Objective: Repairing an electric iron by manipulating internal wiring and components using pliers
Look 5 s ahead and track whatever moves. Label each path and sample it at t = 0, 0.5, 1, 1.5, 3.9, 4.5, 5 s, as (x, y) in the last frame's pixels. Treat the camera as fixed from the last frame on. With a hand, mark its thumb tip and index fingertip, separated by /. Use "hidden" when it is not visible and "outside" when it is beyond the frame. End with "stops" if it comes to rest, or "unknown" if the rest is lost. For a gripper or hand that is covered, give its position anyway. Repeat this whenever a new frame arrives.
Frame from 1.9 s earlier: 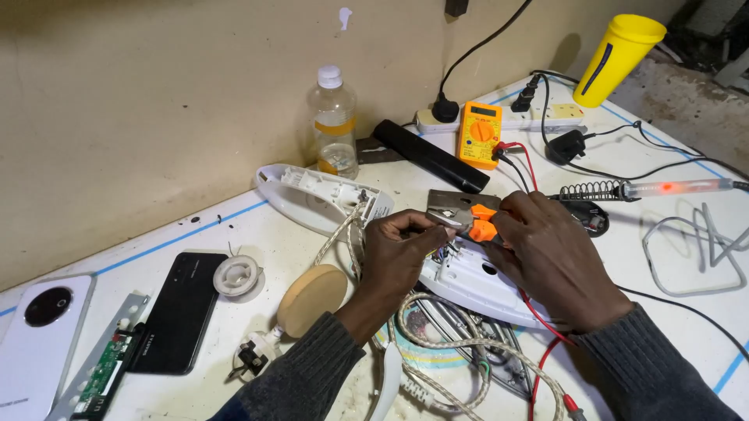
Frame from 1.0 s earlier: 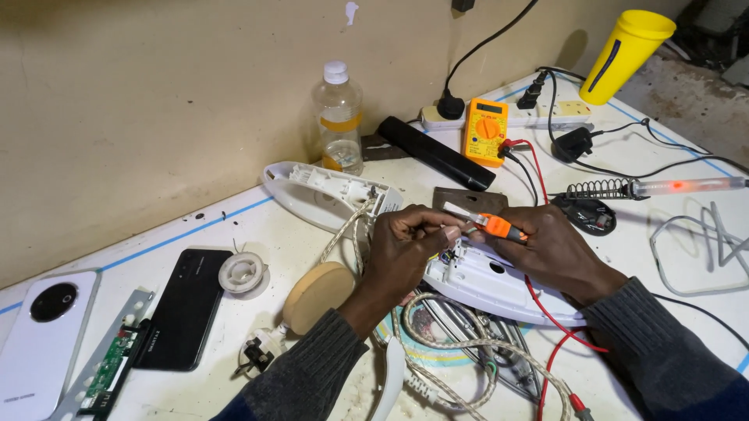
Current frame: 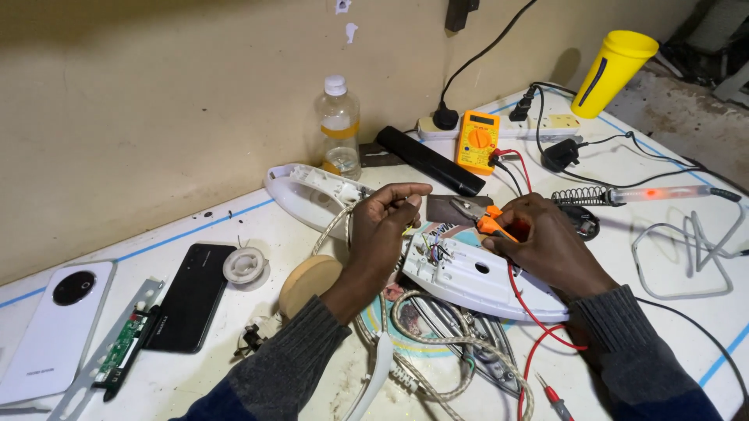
soldering iron with clear handle: (650, 194) (650, 194) (650, 194) (650, 194) (630, 180) (537, 229) (535, 231)
white electric iron body: (480, 281) (464, 277) (461, 284) (475, 276) stops
left hand: (415, 200)/(428, 188) (421, 214)/(432, 225) (429, 238)/(436, 233) (420, 211)/(414, 216) (425, 226)/(427, 219) (432, 228)/(425, 217) (430, 229)/(424, 220)
right hand: (488, 246)/(497, 230) (468, 280)/(467, 249) (460, 262)/(451, 239) (444, 248)/(444, 241) (624, 193)/(611, 174) (519, 231)/(514, 217) (519, 237)/(517, 218)

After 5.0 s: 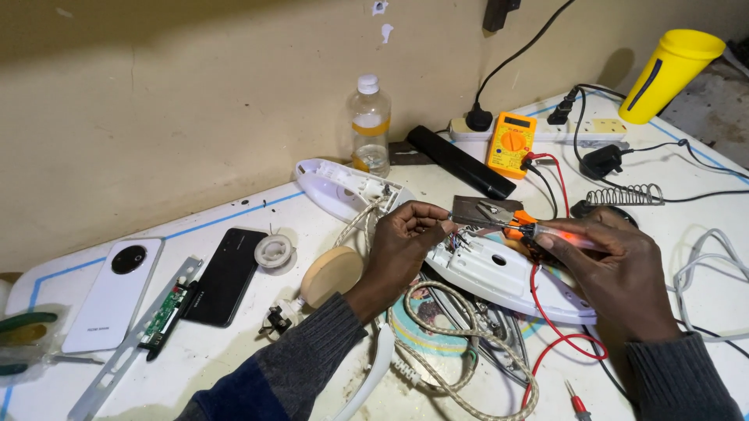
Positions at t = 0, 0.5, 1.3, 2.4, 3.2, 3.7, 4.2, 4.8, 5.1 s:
orange-handled pliers: (517, 222) (517, 222) (517, 222) (517, 222) (517, 222) (517, 222) (517, 222) (522, 207) (518, 201)
soldering iron with clear handle: (562, 236) (560, 235) (560, 236) (567, 233) (571, 234) (666, 227) (746, 221) (741, 225) (741, 225)

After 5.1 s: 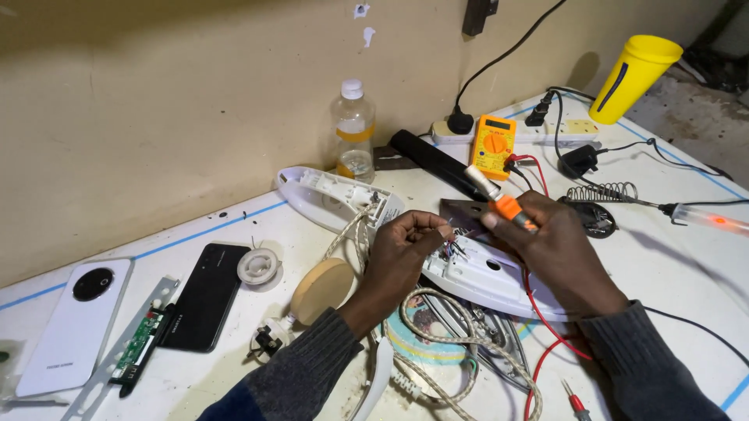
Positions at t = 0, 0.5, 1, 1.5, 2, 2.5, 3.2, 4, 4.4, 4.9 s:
orange-handled pliers: (506, 206) (477, 226) (515, 208) (495, 238) (492, 236) (490, 237) (492, 237) (491, 238) (499, 237) (499, 231)
left hand: (451, 229)/(451, 225) (449, 234)/(451, 228) (444, 231)/(443, 228) (439, 228)/(434, 217) (441, 230)/(442, 216) (442, 231)/(437, 217) (444, 233)/(443, 214) (443, 231)/(438, 216) (449, 234)/(444, 215) (448, 230)/(448, 232)
right hand: (488, 226)/(500, 234) (480, 252)/(493, 244) (518, 231)/(515, 211) (505, 255)/(511, 249) (495, 251)/(509, 247) (495, 251)/(508, 247) (495, 251)/(495, 240) (491, 250)/(491, 242) (505, 251)/(510, 240) (502, 241)/(501, 229)

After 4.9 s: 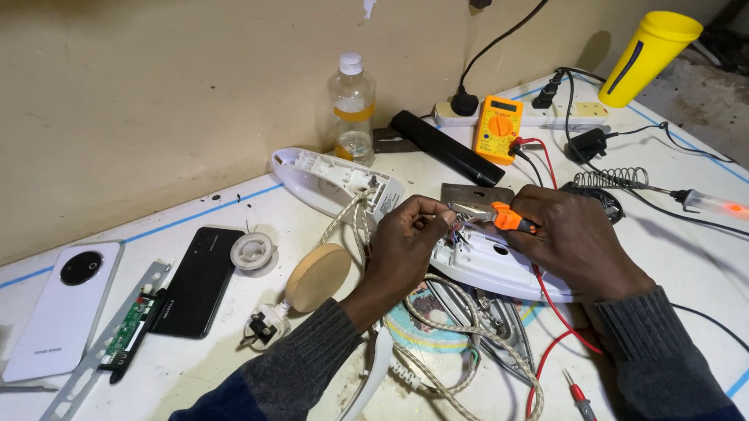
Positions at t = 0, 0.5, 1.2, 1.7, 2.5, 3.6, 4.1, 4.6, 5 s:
orange-handled pliers: (504, 216) (501, 214) (498, 216) (498, 215) (534, 200) (487, 216) (471, 213) (462, 206) (567, 138)
white electric iron body: (497, 265) (497, 265) (497, 265) (497, 265) (497, 265) (497, 265) (497, 265) (497, 265) (506, 288)
thin internal wires: (456, 228) (456, 228) (455, 231) (457, 231) (463, 232) (460, 235) (455, 231) (456, 234) (467, 242)
left hand: (450, 214)/(451, 217) (448, 215)/(449, 217) (452, 214)/(448, 214) (453, 214)/(447, 215) (460, 224)/(448, 214) (463, 217)/(461, 216) (455, 211)/(455, 216) (455, 217)/(457, 221) (464, 225)/(464, 237)
right hand: (507, 226)/(505, 214) (497, 226)/(488, 213) (493, 232)/(493, 222) (492, 229)/(493, 218) (514, 209)/(516, 217) (492, 233)/(503, 226) (477, 230)/(466, 205) (467, 220)/(477, 222) (566, 143)/(579, 155)

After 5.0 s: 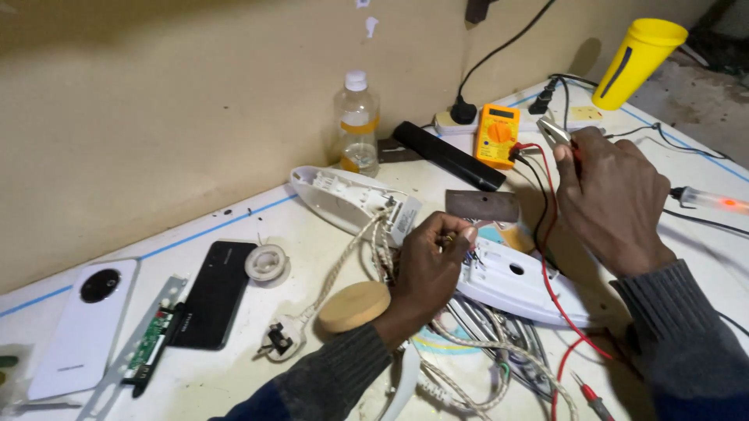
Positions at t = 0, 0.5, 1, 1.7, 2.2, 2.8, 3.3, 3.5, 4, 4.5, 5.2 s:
orange-handled pliers: (564, 141) (591, 184) (549, 198) (502, 221) (497, 225) (498, 227) (482, 213) (478, 210) (466, 205) (539, 169) (515, 216)
white electric iron body: (515, 284) (505, 274) (505, 274) (505, 274) (505, 274) (505, 274) (505, 274) (505, 274) (484, 274) (520, 269) (517, 273)
thin internal wires: (474, 244) (473, 244) (477, 238) (477, 244) (475, 246) (470, 239) (478, 236) (476, 235) (472, 228) (486, 233) (482, 234)
left hand: (471, 228)/(471, 239) (459, 230)/(455, 215) (468, 232)/(471, 231) (470, 237)/(439, 212) (471, 240)/(437, 215) (466, 223)/(442, 205) (477, 222)/(459, 218) (476, 218)/(454, 213) (466, 220)/(463, 224) (480, 226)/(476, 231) (474, 224)/(477, 219)
right hand: (563, 146)/(576, 157) (570, 172)/(571, 171) (513, 208)/(565, 227) (518, 246)/(508, 220) (518, 251)/(509, 231) (480, 236)/(476, 201) (494, 226)/(491, 213) (493, 226)/(488, 210) (488, 235)/(486, 215) (547, 178)/(551, 178) (511, 203)/(509, 205)

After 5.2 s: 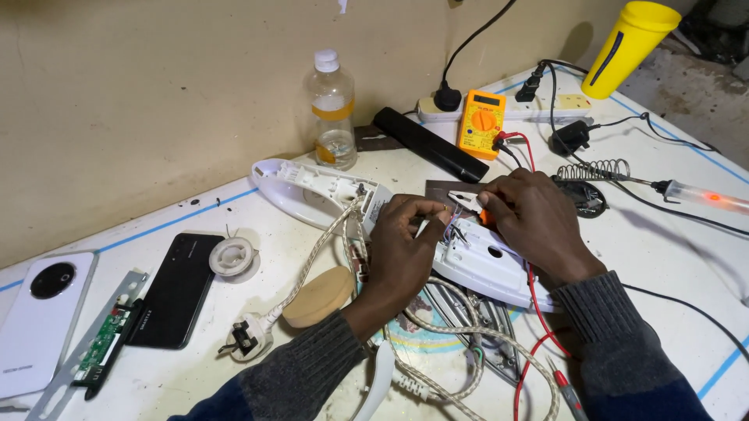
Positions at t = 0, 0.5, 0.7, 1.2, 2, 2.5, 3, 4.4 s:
orange-handled pliers: (481, 209) (454, 203) stops
left hand: (444, 217)/(448, 212) (443, 216)/(446, 216) (441, 215)/(446, 216) (449, 218)/(447, 219) (440, 217)/(447, 216) (443, 221)/(446, 219) (441, 229)/(442, 224) (445, 221)/(438, 195)
right hand: (486, 194)/(484, 196) (454, 223)/(453, 209) (447, 246)/(438, 245) (458, 219)/(466, 220) (462, 216)/(452, 215) (474, 189)/(471, 202) (456, 211)/(434, 200) (461, 223)/(458, 215)

